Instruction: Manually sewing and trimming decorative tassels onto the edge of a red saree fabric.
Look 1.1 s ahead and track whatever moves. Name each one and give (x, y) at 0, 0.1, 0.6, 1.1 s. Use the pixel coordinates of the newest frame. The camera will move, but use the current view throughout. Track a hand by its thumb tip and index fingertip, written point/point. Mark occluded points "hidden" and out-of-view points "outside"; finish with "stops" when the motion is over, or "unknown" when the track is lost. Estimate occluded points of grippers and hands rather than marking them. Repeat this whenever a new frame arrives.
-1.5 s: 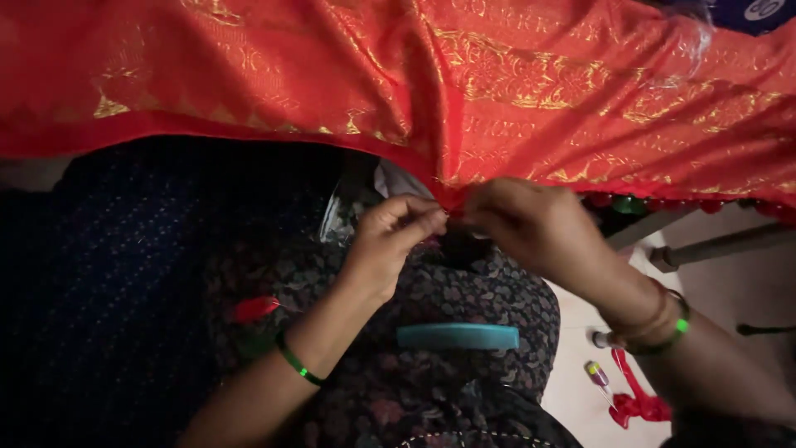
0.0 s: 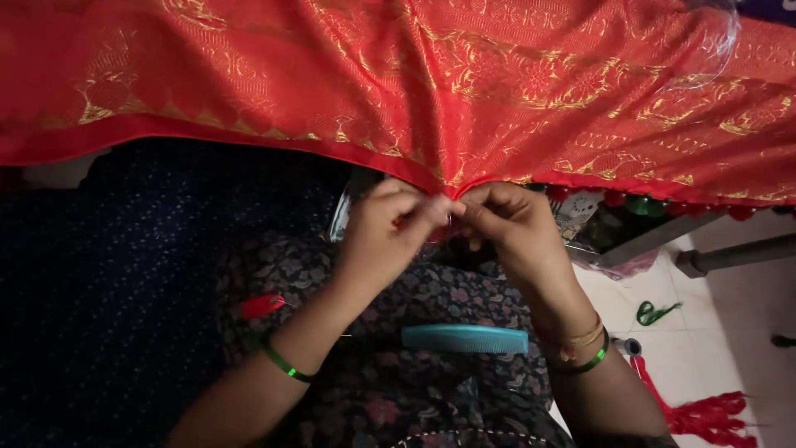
left hand: (435, 198)/(432, 210) (453, 217)/(439, 216) (437, 216)/(432, 214) (457, 229)/(451, 222)
right hand: (461, 208)/(457, 210) (460, 209)/(455, 210) (458, 210)/(459, 210) (485, 239)/(469, 224)

